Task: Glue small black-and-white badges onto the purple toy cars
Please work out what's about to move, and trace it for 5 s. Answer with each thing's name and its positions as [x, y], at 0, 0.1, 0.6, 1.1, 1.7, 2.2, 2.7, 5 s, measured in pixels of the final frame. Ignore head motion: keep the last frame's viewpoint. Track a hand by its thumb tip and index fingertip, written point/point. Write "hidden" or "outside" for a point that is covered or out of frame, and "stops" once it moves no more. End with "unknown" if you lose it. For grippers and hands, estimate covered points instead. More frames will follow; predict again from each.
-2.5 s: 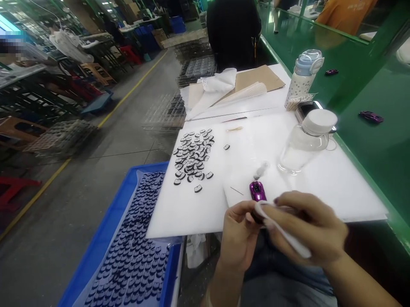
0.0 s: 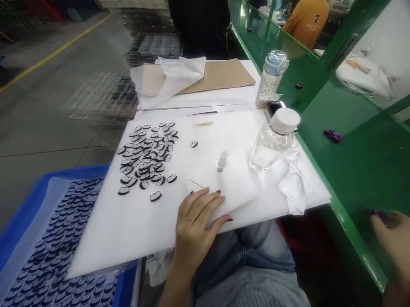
purple toy car: [332, 135] [332, 135] [346, 140] [228, 203] [230, 212] [234, 204] [233, 204] hidden
clear glue syringe: [222, 161] [222, 161] [222, 161] [222, 161] [250, 165] [286, 181] [281, 185] [235, 167]
left hand: [229, 211]/[225, 199] [227, 209]/[225, 199] [223, 206]/[225, 201] [221, 210]/[228, 191] [234, 219]/[232, 196] [237, 214]/[233, 196] [238, 214]/[233, 195] unknown

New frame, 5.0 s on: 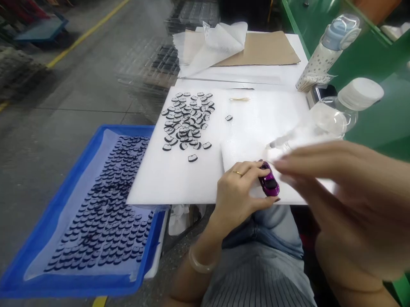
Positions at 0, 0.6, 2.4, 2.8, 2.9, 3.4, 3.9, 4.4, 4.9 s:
purple toy car: hidden [266, 179] [261, 166] stops
white wiping cloth: [339, 177] [339, 177] hidden [325, 211] [285, 213] [288, 211] [285, 221] [312, 197] [282, 173]
small dark plastic badge: hidden hidden hidden hidden [249, 211] [277, 209] [275, 218] [270, 212] [264, 167]
right hand: [272, 166]/[260, 172] [307, 159]/[306, 152] unknown

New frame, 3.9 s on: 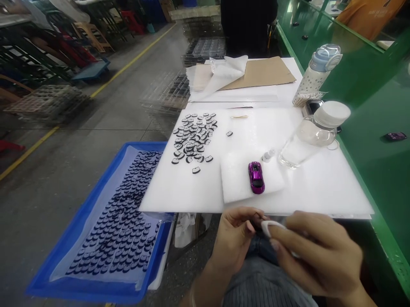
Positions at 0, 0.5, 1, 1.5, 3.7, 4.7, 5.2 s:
purple toy car: [256, 177] [256, 177] [256, 176] [256, 177] hidden outside hidden
purple toy car: [395, 136] [395, 136] [395, 136] [395, 136] outside [259, 194] [255, 192]
white wiping cloth: [274, 229] [302, 206] [276, 182] [274, 179] [342, 190] stops
clear glue syringe: [268, 155] [268, 155] [268, 155] [268, 155] [268, 155] [259, 161] [314, 169]
small dark plastic badge: [259, 224] [256, 219] [257, 178] [256, 176] hidden hidden hidden
left hand: [257, 225]/[259, 215] [260, 213]/[256, 201] [257, 183]/[258, 173] [253, 184]/[256, 170] [242, 206]/[250, 207] [244, 204]/[254, 185] [255, 198]/[257, 180]
right hand: [275, 230]/[261, 226] [295, 195]/[287, 192] [264, 179]/[263, 175] [264, 179]/[264, 179] outside [258, 165]/[259, 169] [348, 154]/[302, 191]

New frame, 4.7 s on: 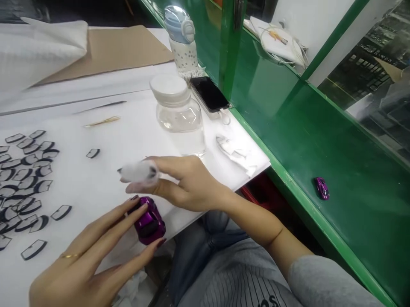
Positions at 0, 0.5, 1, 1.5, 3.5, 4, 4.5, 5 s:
purple toy car: [149, 220] [123, 228] [123, 229] [129, 226] [138, 201] stops
white wiping cloth: [236, 154] [236, 154] [236, 154] [236, 154] hidden hidden [237, 155] [244, 156]
clear glue syringe: [141, 174] [163, 167] [172, 172] [176, 183] [99, 178] stops
left hand: [148, 238]/[144, 210] [154, 223]/[145, 201] [159, 223]/[145, 200] [159, 222]/[144, 201] outside outside outside [51, 266]/[66, 258]
right hand: [137, 182]/[144, 185] [164, 138]/[171, 197] [166, 144]/[175, 195] [168, 156]/[169, 207] unknown

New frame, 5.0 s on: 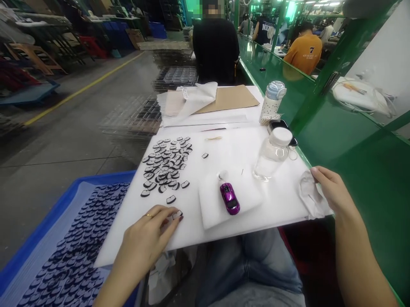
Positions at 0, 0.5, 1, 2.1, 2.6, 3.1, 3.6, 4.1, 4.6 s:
white wiping cloth: [313, 194] [316, 218] [269, 243] hidden hidden [269, 208] [229, 226] [258, 200] [247, 198]
small dark plastic badge: [173, 217] hidden hidden [231, 254] [222, 233] [229, 232] [225, 235] [232, 205] [230, 197]
left hand: [177, 215]/[177, 215] [225, 276]/[230, 260] [274, 280]/[280, 264] [226, 264]/[239, 237] [216, 242]/[229, 220] [226, 233]/[232, 222] [230, 234]/[234, 222] [229, 212]/[231, 204] [226, 203]/[229, 194]
right hand: [309, 167]/[312, 180] [313, 184]/[309, 203] [284, 229]/[283, 242] unknown

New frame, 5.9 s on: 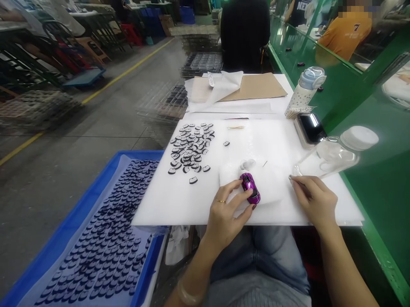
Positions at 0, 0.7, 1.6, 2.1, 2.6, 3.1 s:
purple toy car: [250, 188] [250, 189] [244, 201] [243, 199] [242, 199] [245, 201]
white wiping cloth: [301, 183] [307, 193] hidden hidden hidden hidden
clear glue syringe: [248, 165] [248, 165] [273, 172] [274, 182] [258, 179] [244, 171]
left hand: [248, 202]/[252, 192] [241, 187]/[252, 180] [255, 214]/[245, 196] [252, 213]/[244, 194] [250, 210]/[244, 195] [258, 213]/[246, 197]
right hand: [297, 181]/[291, 179] [267, 187]/[264, 193] [286, 159]/[276, 190] [297, 178]/[275, 199] [260, 171]/[262, 199] [261, 178]/[263, 175]

